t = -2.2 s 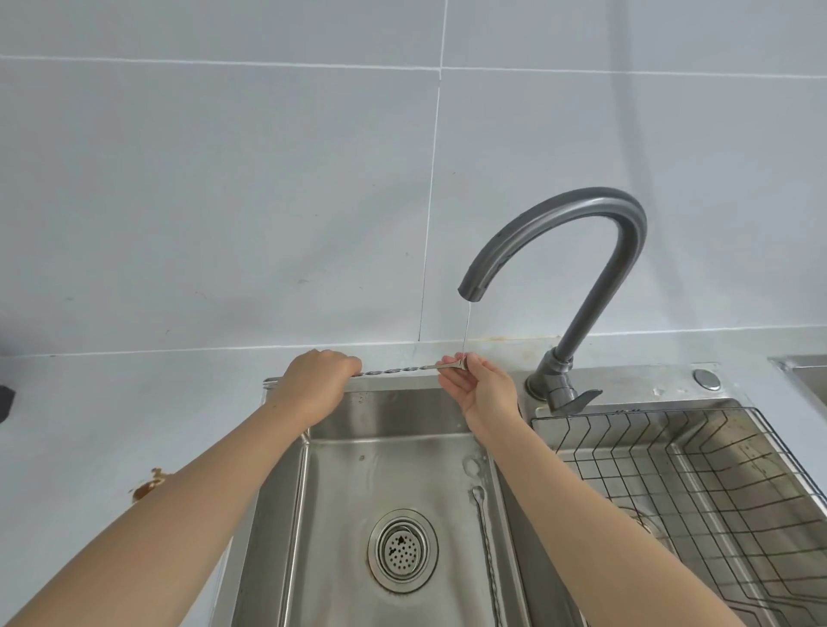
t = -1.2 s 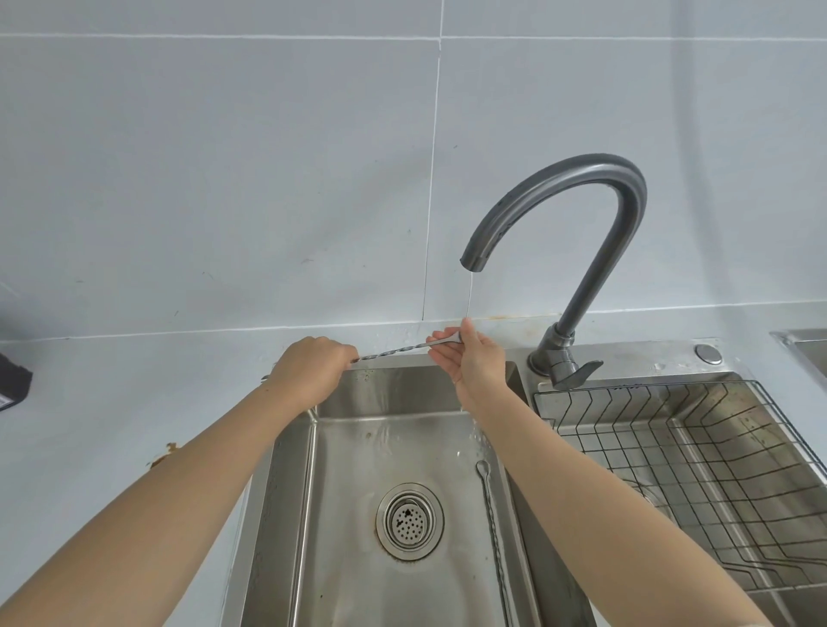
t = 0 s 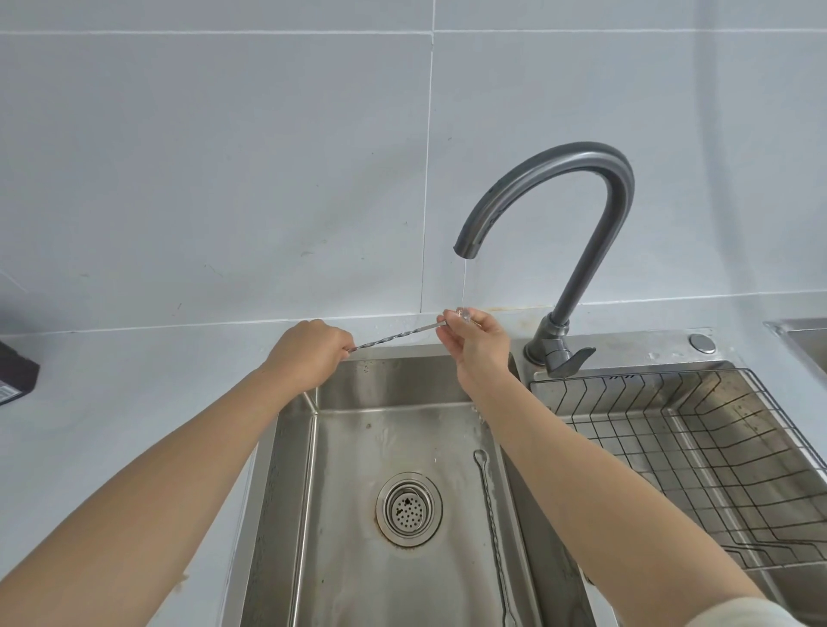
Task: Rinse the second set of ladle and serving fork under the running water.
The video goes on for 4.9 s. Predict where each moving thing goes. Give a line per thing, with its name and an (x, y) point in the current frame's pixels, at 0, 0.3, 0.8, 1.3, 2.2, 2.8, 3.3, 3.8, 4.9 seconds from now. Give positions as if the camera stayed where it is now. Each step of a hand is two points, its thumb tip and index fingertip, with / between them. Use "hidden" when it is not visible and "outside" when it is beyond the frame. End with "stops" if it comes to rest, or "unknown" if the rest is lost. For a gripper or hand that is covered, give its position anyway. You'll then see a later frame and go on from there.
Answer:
twisted metal bar spoon with fork end: (370, 344) (362, 343) (366, 336) (373, 334) (406, 327) (422, 321) (425, 305) (445, 300) (460, 312)
left hand: (339, 341)/(346, 348) (333, 336)/(336, 350) (341, 327)/(347, 331) (352, 324)/(348, 331) (386, 321)/(382, 327) (397, 318)/(392, 327) (388, 313)/(404, 307) (458, 307)/(453, 315) (450, 321)/(463, 336)
right hand: (445, 313)/(459, 313) (466, 315)/(448, 321) (446, 319)/(448, 318) (452, 313)/(453, 304) (441, 311)/(447, 310) (453, 300)/(466, 312) (456, 301)/(456, 302) (480, 310)/(476, 307) (457, 310)/(454, 304)

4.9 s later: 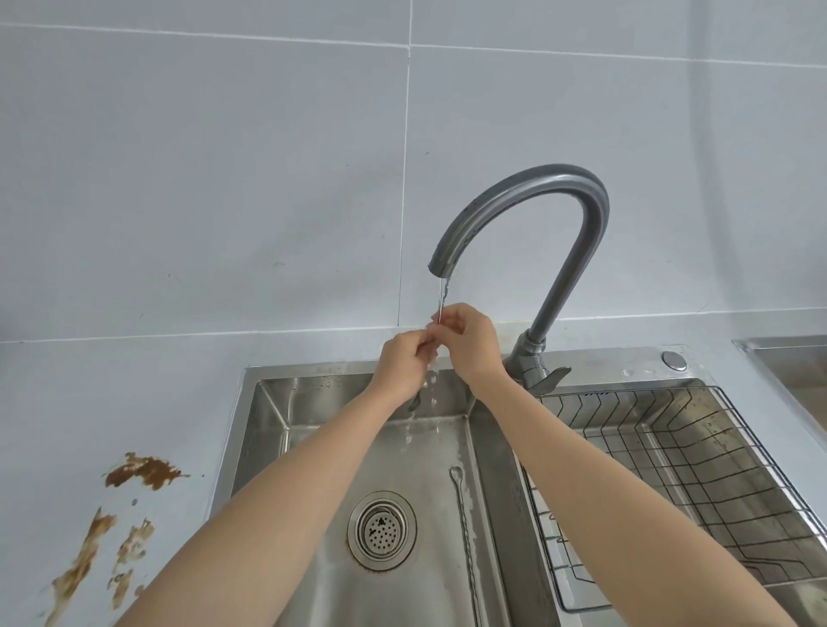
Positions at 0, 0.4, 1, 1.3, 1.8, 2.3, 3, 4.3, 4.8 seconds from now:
twisted metal bar spoon with fork end: (435, 330) (437, 322) (420, 348) (411, 359) (393, 366) (378, 378) (365, 377) (359, 365) (352, 366)
left hand: (425, 339)/(438, 354) (420, 351)/(427, 363) (412, 379)/(400, 382) (404, 386)/(391, 385) (380, 393)/(372, 401) (359, 403)/(351, 411) (335, 398)/(330, 406) (338, 380)/(329, 389) (322, 381)/(320, 383)
right hand: (433, 327)/(430, 321) (430, 325)/(434, 310) (427, 324)/(429, 325) (429, 325)/(422, 325) (425, 318)/(423, 331) (418, 319)/(416, 331) (434, 311)/(431, 321) (452, 312)/(420, 324) (430, 314)/(424, 316)

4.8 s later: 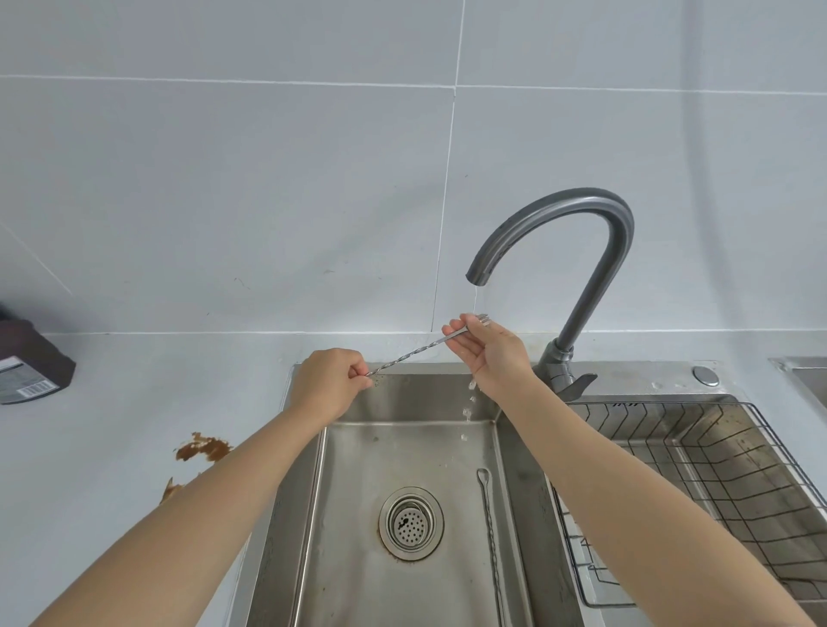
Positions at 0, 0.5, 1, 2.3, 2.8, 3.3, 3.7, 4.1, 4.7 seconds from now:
twisted metal bar spoon with fork end: (394, 362) (392, 363) (389, 361) (416, 341) (430, 331) (476, 317) (509, 299) (509, 278) (519, 246)
left hand: (367, 375)/(365, 376) (361, 374)/(362, 373) (361, 374)/(361, 374) (394, 347)/(396, 350) (407, 336)/(407, 340) (448, 326)/(445, 336) (476, 316)/(482, 327) (491, 310)/(495, 312) (485, 331)/(490, 319)
right hand: (465, 318)/(459, 320) (477, 315)/(460, 322) (473, 308)/(457, 316) (452, 316)/(458, 310) (466, 307)/(464, 307) (475, 309)/(475, 306) (498, 298)/(498, 294) (513, 266)/(505, 262) (522, 235)/(513, 232)

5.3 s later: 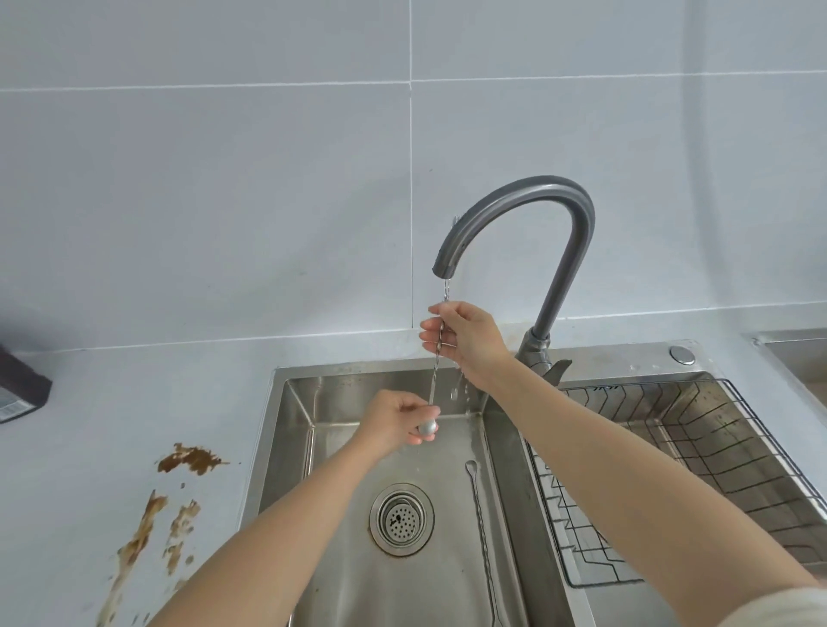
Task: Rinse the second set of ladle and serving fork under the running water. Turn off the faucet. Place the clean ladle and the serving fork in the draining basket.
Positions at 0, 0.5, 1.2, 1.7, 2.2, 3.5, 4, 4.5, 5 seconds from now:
twisted metal bar spoon with fork end: (442, 327) (442, 386) (447, 470) (454, 540) (455, 547) (455, 537) stops
left hand: (439, 408)/(440, 416) (442, 476)/(438, 491) (454, 548)/(447, 558) (453, 610)/(453, 614) (459, 584)/(452, 590) (466, 231)/(477, 205) (463, 233)/(473, 206) (457, 444)/(447, 433) (479, 549)/(480, 552)
right hand: (440, 308)/(430, 313) (435, 353)/(427, 356) (447, 446)/(437, 439) (458, 512)/(456, 513) (455, 505)/(459, 517) (550, 320)/(541, 342) (548, 318)/(528, 331) (486, 437)/(484, 428) (491, 493)/(483, 488)

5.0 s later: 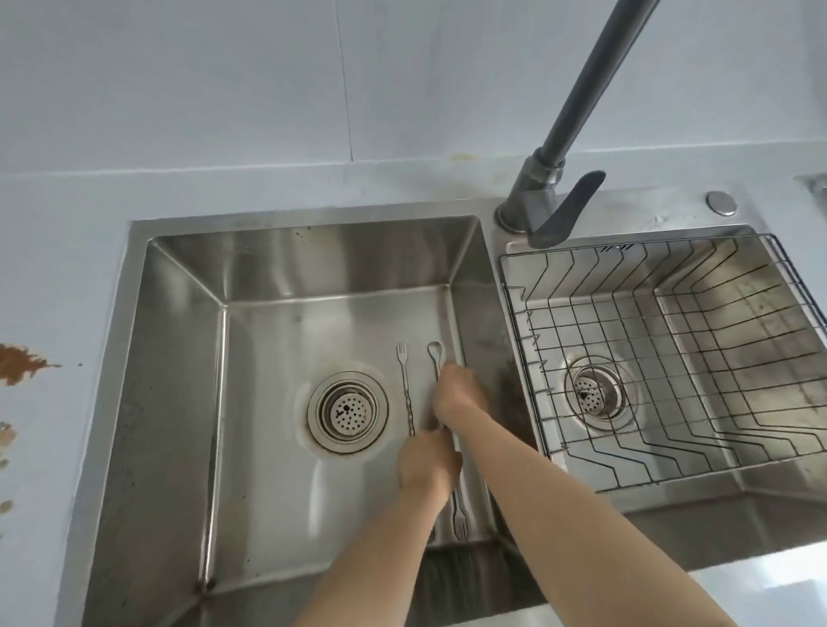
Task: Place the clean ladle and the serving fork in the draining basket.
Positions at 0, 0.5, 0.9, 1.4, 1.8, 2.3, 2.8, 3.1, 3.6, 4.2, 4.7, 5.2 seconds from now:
twisted metal bar spoon with fork end: (411, 430) (411, 430) (411, 430) (411, 430) (411, 430) (411, 430) (411, 430) (411, 430) (411, 430) (413, 426) (406, 418) (436, 307)
twisted metal bar spoon with fork end: (448, 438) (445, 444) (454, 446) (547, 335) (687, 351) (647, 402) (630, 414) stops
left hand: (441, 445)/(442, 446) (443, 451)/(446, 453) (444, 441)/(439, 435) (511, 357)/(518, 352) (641, 361)/(647, 360) (616, 404)/(620, 404) (607, 407)/(606, 411) (615, 359)/(592, 363) (392, 442)/(387, 435) (409, 466)/(404, 454) (390, 455)/(389, 446) (385, 336)/(390, 336)
right hand: (459, 382)/(449, 375) (452, 399)/(445, 396) (454, 383)/(443, 374) (601, 302)/(607, 269) (783, 352)/(733, 333) (733, 395)/(699, 388) (718, 397)/(684, 393) (679, 340)/(660, 334) (436, 351)/(418, 347) (402, 388)/(388, 392) (405, 379)/(392, 383) (481, 267)/(445, 263)

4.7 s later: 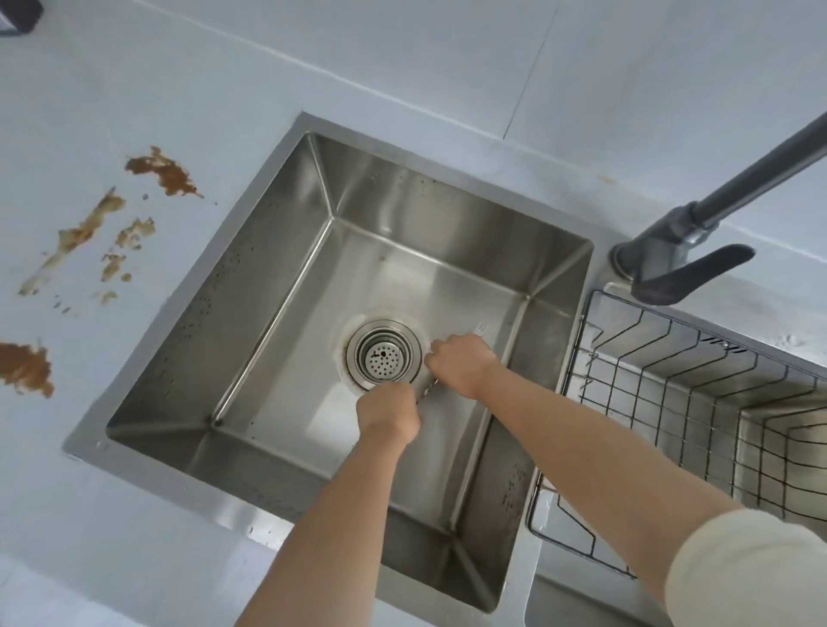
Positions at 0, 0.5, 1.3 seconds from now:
twisted metal bar spoon with fork end: (429, 388) (511, 299) (719, 501)
left hand: (400, 409)/(402, 403) (451, 300)/(455, 304) (662, 465)/(662, 474)
right hand: (446, 355)/(433, 353) (569, 284)/(538, 267) (805, 531)/(754, 494)

